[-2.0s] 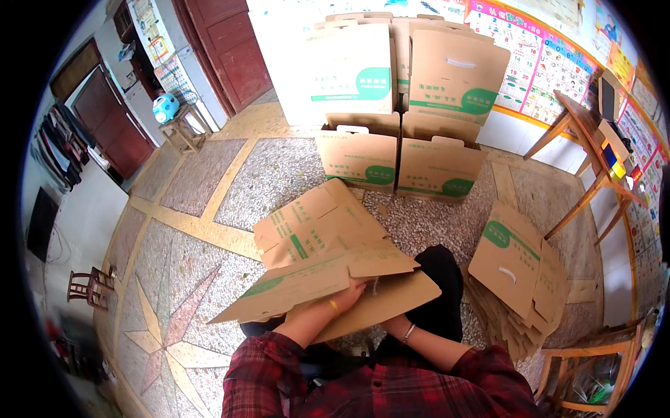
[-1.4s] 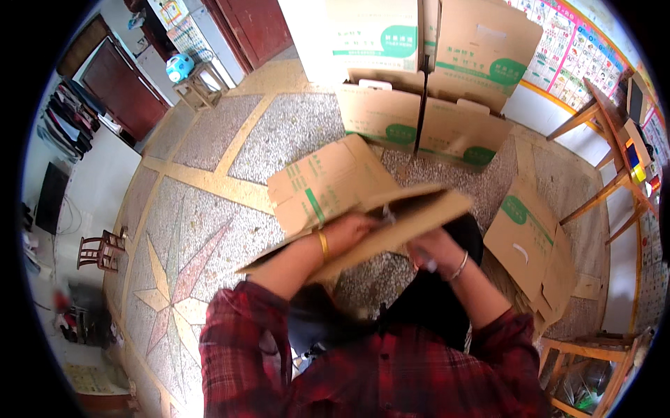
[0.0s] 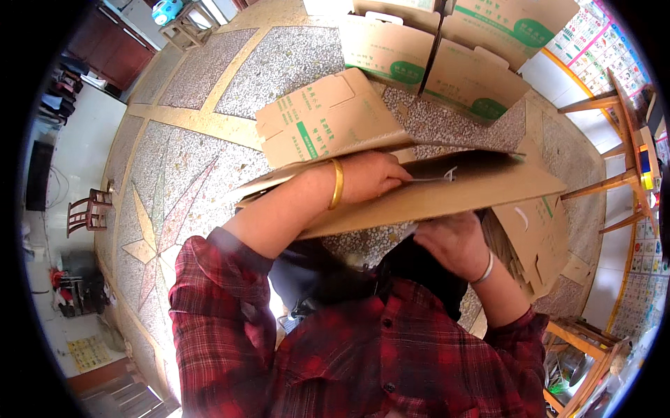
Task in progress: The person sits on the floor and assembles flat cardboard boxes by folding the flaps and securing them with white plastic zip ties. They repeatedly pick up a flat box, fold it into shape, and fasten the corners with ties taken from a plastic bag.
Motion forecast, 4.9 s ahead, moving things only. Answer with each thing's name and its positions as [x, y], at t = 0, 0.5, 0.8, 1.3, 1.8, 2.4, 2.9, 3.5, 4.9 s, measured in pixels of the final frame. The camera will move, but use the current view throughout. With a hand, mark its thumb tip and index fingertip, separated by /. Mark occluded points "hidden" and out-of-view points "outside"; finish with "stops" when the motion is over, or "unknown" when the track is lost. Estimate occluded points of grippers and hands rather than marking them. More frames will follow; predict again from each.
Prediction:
flat brown cardboard box with green print: [403, 193] [399, 129] [389, 120] [393, 155] [390, 160] [394, 162] [371, 170] [400, 196] [404, 203]
white plastic handle strip: hidden [428, 136] [404, 123] [426, 165] [426, 165] [429, 170] [421, 172] [419, 191] [424, 190]
left hand: [399, 186]/[410, 183] [391, 139]/[397, 139] [361, 139]/[372, 134] [401, 163]/[404, 163] [399, 166]/[399, 166] [396, 174]/[397, 171] [397, 175]/[396, 175] [410, 198]/[412, 193] [420, 189]/[417, 185]
right hand: [421, 237]/[422, 229] [406, 152]/[414, 154] [378, 139]/[394, 146] [406, 176]/[412, 176] [404, 176]/[408, 179] [420, 187]/[415, 182] [414, 188]/[412, 183] [426, 204]/[426, 193] [430, 192]/[440, 189]

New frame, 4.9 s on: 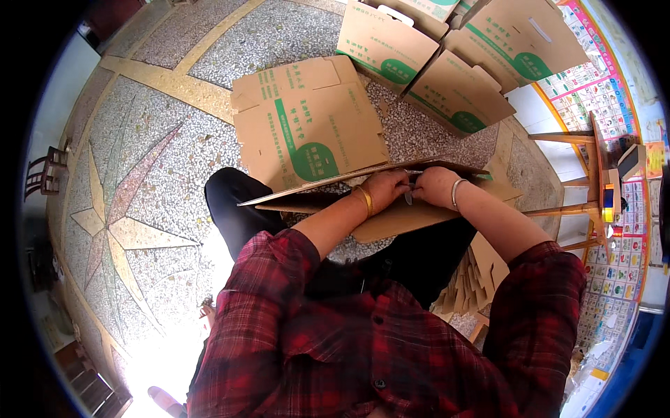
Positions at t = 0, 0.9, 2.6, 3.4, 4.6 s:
flat brown cardboard box with green print: [387, 201] [388, 205] [389, 205] [385, 200] [405, 178]
left hand: [407, 190]/[405, 185] [401, 189]/[402, 190] [400, 199]/[402, 198] [404, 199]/[405, 195] [419, 206]/[421, 184]
right hand: [414, 194]/[422, 193] [411, 198]/[418, 206] [418, 200]/[420, 201] [418, 201]/[421, 198] [424, 201]/[422, 194]

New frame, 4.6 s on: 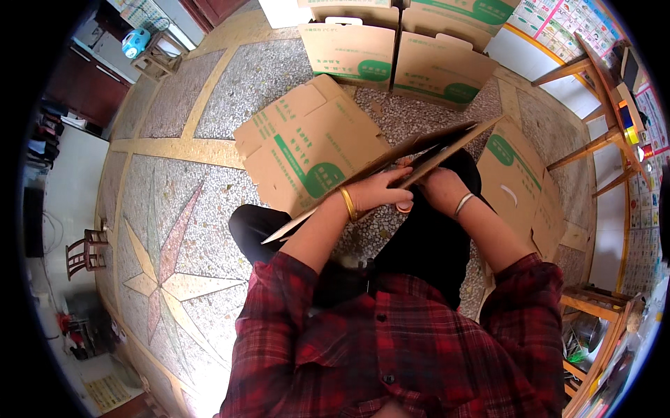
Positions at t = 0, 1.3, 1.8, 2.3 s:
flat brown cardboard box with green print: [393, 170] [400, 177] [395, 178] [497, 104]
white plastic handle strip: hidden [432, 173] [424, 169] [578, 159]
left hand: [407, 193]/[409, 171] [397, 216]/[399, 181] [365, 198]/[373, 184] [355, 130]/[367, 95]
right hand: [421, 186]/[418, 180] [454, 163]/[448, 158] [437, 163]/[433, 159] [599, 162]/[599, 147]

